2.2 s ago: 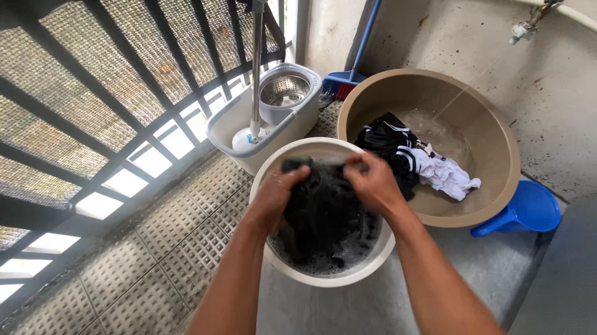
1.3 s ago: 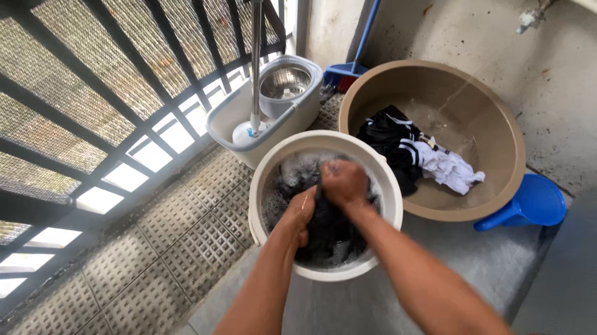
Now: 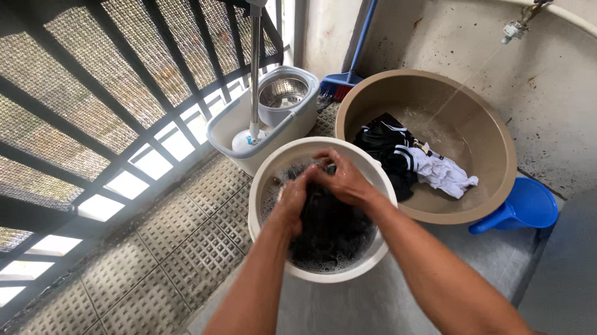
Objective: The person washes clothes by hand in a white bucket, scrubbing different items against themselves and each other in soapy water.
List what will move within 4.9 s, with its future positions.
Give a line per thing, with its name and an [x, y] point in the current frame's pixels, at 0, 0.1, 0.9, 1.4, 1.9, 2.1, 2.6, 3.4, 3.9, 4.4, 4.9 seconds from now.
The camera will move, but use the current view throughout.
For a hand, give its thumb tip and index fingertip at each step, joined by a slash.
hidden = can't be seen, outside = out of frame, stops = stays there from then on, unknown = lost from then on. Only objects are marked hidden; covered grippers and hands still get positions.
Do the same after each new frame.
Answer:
black garment: [326, 221] [322, 221] [324, 226] [325, 237] [322, 215] [324, 237] [327, 215] [318, 227] [322, 234] [328, 241] [322, 244]
left hand: [309, 169]/[323, 181] [315, 163]/[322, 177] [306, 183]/[319, 196] [315, 218]/[299, 219] [295, 174]/[308, 179] [298, 171]/[316, 174] [323, 182]/[329, 190] [300, 171]/[315, 175] [309, 174]/[321, 187] [318, 209]/[306, 213] [307, 176]/[323, 179]
right hand: [306, 176]/[315, 165] [312, 199]/[313, 173] [309, 168]/[315, 171] [319, 217]/[322, 205] [330, 175]/[325, 177] [297, 178]/[307, 181] [322, 148]/[327, 152] [315, 186]/[321, 176] [311, 184]/[317, 191] [324, 215]/[327, 204] [300, 193]/[308, 191]

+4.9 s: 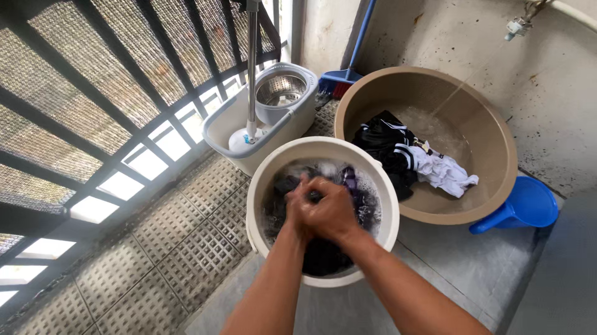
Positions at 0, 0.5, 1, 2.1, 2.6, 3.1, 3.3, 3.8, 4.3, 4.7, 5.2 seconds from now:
black garment: [323, 247] [317, 220] [324, 230] [326, 237] [329, 237] [327, 242] [329, 223] [326, 235] [328, 241] [333, 215] [319, 209]
left hand: [306, 176]/[323, 179] [316, 182]/[317, 189] [301, 173]/[321, 183] [309, 201]/[306, 202] [315, 173]/[330, 180] [300, 174]/[319, 182] [303, 170]/[314, 179] [306, 199]/[292, 203] [305, 176]/[328, 183] [331, 206]/[332, 208] [283, 160]/[303, 164]
right hand: [300, 195]/[308, 192] [325, 212]/[325, 193] [295, 200]/[305, 197] [318, 200]/[319, 192] [313, 175]/[317, 173] [300, 179]/[305, 183] [314, 159]/[323, 170] [312, 200]/[321, 187] [300, 181]/[310, 184] [315, 152]/[321, 156] [350, 197]/[342, 181]

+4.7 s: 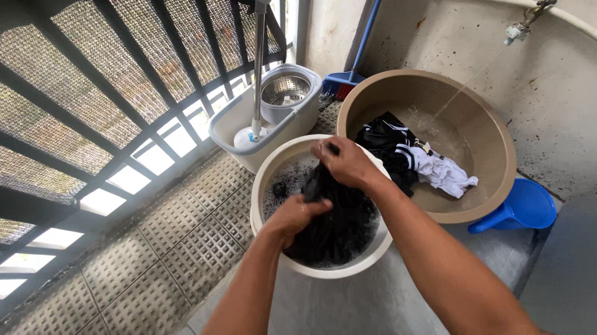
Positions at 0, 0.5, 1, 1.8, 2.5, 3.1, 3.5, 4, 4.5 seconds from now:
black garment: [334, 212] [321, 205] [328, 222] [329, 233] [329, 227] [329, 208] [343, 196] [324, 216] [326, 224]
left hand: [333, 202]/[333, 205] [287, 157]/[306, 162] [320, 185]/[334, 196] [314, 194]/[301, 197] [313, 174]/[323, 188] [311, 182]/[308, 181] [305, 199]/[297, 194] [297, 204]/[291, 171] [293, 210]/[302, 197]
right hand: [318, 151]/[323, 155] [351, 195]/[343, 179] [324, 175]/[330, 178] [324, 200]/[326, 183] [327, 175]/[334, 175] [344, 168]/[338, 170] [352, 171]/[344, 160] [339, 197]/[334, 184] [353, 206]/[336, 194]

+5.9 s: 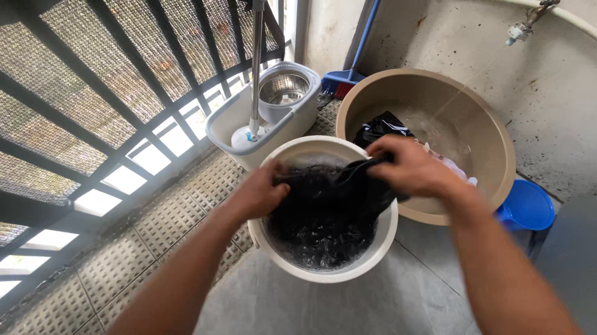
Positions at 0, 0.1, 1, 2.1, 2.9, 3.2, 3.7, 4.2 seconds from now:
black garment: [328, 203] [325, 212] [331, 217] [356, 164] [323, 193] [328, 200] [337, 197] [338, 198]
left hand: [288, 190]/[282, 175] [298, 197]/[292, 182] [337, 167]/[337, 161] [345, 155]/[335, 119] [288, 163]/[312, 166] [320, 176]/[319, 169] [339, 191]/[341, 182] [344, 192]/[351, 178]
right hand: [372, 176]/[367, 160] [346, 190]/[341, 171] [339, 187]/[341, 148] [389, 162]/[349, 149] [330, 189]/[332, 170] [342, 177]/[327, 175] [334, 169]/[320, 173] [334, 161]/[321, 164]

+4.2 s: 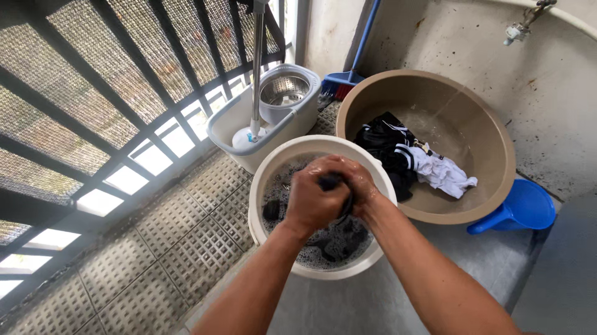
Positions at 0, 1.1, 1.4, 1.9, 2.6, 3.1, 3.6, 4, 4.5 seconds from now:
black garment: [336, 191] [318, 196] [341, 153] [472, 94] [473, 117] stops
left hand: [341, 185]/[348, 170] [367, 227]/[371, 228] [338, 142]/[338, 141] [349, 138]/[329, 129] [401, 159]/[384, 143] [406, 157]/[387, 133] [398, 165]/[378, 140] [374, 184]/[356, 158] [372, 189]/[355, 168]
right hand: [332, 156]/[319, 160] [319, 187]/[315, 188] [351, 131]/[340, 138] [504, 83]/[467, 85] [398, 147]/[402, 142] [434, 159]/[449, 143] [422, 170]/[436, 153] [414, 183]/[431, 161] [417, 152]/[438, 136]

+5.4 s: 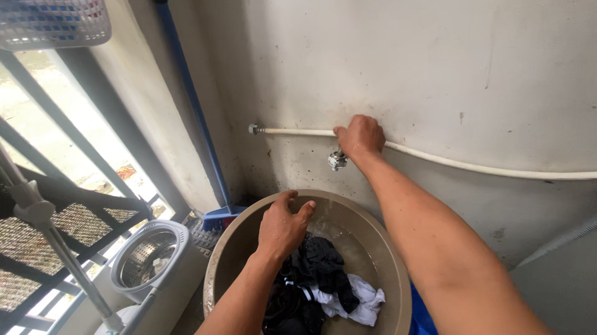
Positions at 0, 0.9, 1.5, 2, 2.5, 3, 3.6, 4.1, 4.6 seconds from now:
dark garment with pink pattern: hidden hidden hidden [314, 207] [305, 226] [302, 214] [301, 218] [291, 212] [281, 224]
metal tap handle: [354, 136] [384, 26] stops
left hand: [312, 204]/[292, 193] [290, 198]/[281, 190] [290, 240]/[282, 226] [290, 240]/[281, 228] [271, 231]/[271, 224] [283, 217]/[276, 214] [284, 222]/[271, 224] [260, 208]/[279, 201] [262, 208]/[253, 210]
right hand: [335, 131]/[350, 136] [315, 170]/[324, 161] [313, 254]/[304, 224] [328, 241]/[324, 231] [306, 215]/[299, 212] [288, 172]/[285, 171] [299, 226]/[292, 208] [254, 217]/[255, 209] [288, 221]/[288, 199]

